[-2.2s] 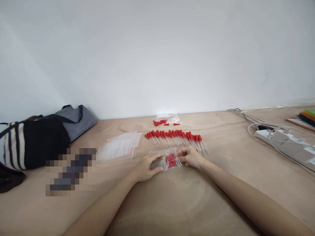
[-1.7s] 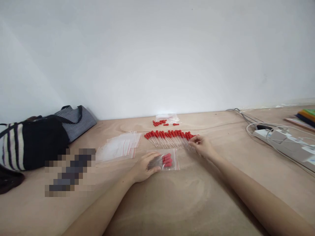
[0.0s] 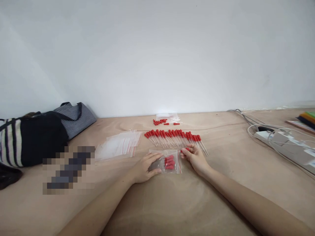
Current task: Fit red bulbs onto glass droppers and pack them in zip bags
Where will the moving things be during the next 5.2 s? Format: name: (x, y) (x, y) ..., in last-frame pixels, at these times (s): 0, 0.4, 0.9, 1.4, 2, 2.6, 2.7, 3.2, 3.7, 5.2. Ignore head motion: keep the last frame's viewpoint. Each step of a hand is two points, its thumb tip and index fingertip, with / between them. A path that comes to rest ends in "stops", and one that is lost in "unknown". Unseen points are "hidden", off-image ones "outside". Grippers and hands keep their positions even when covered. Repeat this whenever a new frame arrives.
clear zip bag: (166, 163) (166, 161) (166, 161) (164, 165) (161, 162) (159, 161) (158, 162) (155, 159) stops
glass dropper with red bulb: (183, 152) (171, 154) (166, 157) hidden hidden hidden hidden hidden hidden hidden
left hand: (161, 171)/(164, 156) (161, 170)/(163, 153) (161, 171)/(164, 155) (159, 171)/(162, 154) (152, 163)/(153, 149) (163, 183)/(167, 175) (158, 177)/(163, 176) (150, 172)/(148, 175) (149, 172)/(151, 174) (147, 172)/(149, 173)
right hand: (182, 149)/(186, 147) (178, 151)/(179, 150) (174, 154)/(173, 144) (174, 158)/(179, 158) (174, 161)/(175, 162) (177, 164)/(173, 162) (175, 164)/(172, 164) (170, 166)/(172, 168) (169, 165)/(169, 167) (168, 166)/(168, 168)

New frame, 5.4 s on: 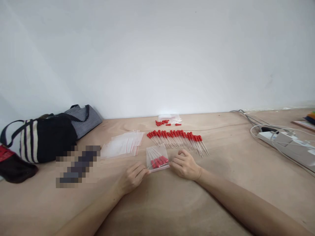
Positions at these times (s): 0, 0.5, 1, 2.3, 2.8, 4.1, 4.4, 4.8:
clear zip bag: (157, 158) (163, 162) (213, 126) (211, 134) stops
clear zip bag: hidden hidden (129, 139) (165, 166) hidden (168, 165) (174, 165) (174, 166)
glass dropper with red bulb: hidden hidden hidden (201, 141) (203, 134) (175, 162) (176, 164) (173, 166)
left hand: (148, 172)/(148, 174) (146, 157)/(147, 155) (138, 143)/(137, 142) (176, 181)/(170, 156) unknown
right hand: (173, 163)/(172, 167) (176, 168)/(172, 168) (219, 129)/(219, 131) (196, 139)/(198, 138) (198, 134)/(196, 134) (179, 164)/(176, 161) (182, 163)/(181, 164) (180, 170)/(178, 165)

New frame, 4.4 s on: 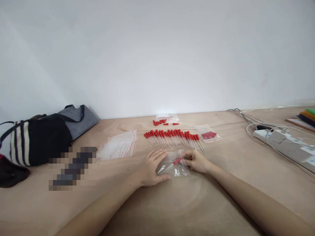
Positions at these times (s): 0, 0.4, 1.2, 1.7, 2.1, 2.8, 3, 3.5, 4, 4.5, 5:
glass dropper with red bulb: hidden hidden (196, 142) (200, 136) (192, 148) (185, 153) (184, 154) (173, 159) (168, 161) hidden hidden
left hand: (171, 179)/(169, 153) (165, 175)/(166, 160) (164, 174)/(163, 159) (164, 174)/(164, 159) (164, 174)/(163, 159) (163, 173)/(162, 158) stops
right hand: (179, 162)/(178, 163) (177, 170)/(176, 165) (190, 145)/(195, 149) (197, 139)/(201, 143) (189, 145)/(192, 147) (186, 148)/(189, 150) (185, 152)/(189, 150) (177, 162)/(178, 161) (175, 162)/(176, 164) (193, 142)/(194, 143) (189, 142)/(194, 146)

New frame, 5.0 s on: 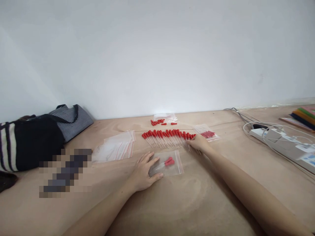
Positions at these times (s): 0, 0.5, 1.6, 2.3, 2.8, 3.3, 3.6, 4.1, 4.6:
glass dropper with red bulb: (194, 141) (173, 152) (164, 169) (194, 145) (187, 151) (176, 160) (170, 164) hidden hidden
left hand: (161, 175)/(159, 159) (161, 167)/(161, 153) (165, 174)/(166, 172) (157, 174)/(160, 159) (157, 172)/(160, 158) unknown
right hand: (188, 142)/(193, 146) (180, 156)/(179, 159) (175, 169)/(168, 169) (192, 141)/(192, 137) (187, 144)/(187, 148) (180, 160)/(183, 157) (177, 163)/(177, 164) (174, 159)/(177, 160) (179, 153)/(180, 154)

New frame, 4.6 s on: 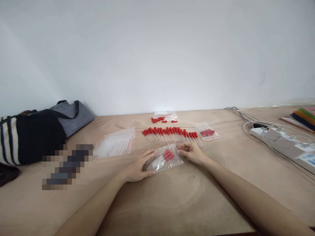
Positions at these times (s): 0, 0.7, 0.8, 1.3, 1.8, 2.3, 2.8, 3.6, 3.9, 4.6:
glass dropper with red bulb: hidden (200, 137) (199, 139) (192, 144) (179, 151) (169, 159) hidden hidden hidden hidden
glass dropper with red bulb: hidden hidden hidden hidden hidden hidden hidden (197, 139) (195, 142) (182, 151)
right hand: (178, 150)/(179, 151) (197, 138)/(199, 134) (194, 139)/(198, 131) (190, 140)/(195, 134) (181, 150)/(182, 148) (176, 161)/(175, 160) (171, 155)/(177, 156) (194, 140)/(195, 139) (192, 139)/(197, 128) (184, 147)/(184, 145)

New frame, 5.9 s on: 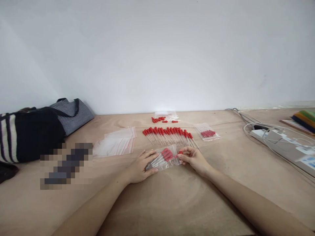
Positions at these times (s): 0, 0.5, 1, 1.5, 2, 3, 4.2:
clear zip bag: hidden (164, 160) (164, 160) (165, 168) (162, 168) (165, 158) (165, 156)
glass dropper with red bulb: (175, 156) (169, 162) hidden hidden hidden hidden hidden
right hand: (178, 156)/(180, 154) (176, 164)/(175, 162) (174, 162)/(174, 162) (184, 157)/(182, 154) (182, 173)/(174, 169) (177, 171)/(177, 171) (175, 166)/(173, 166)

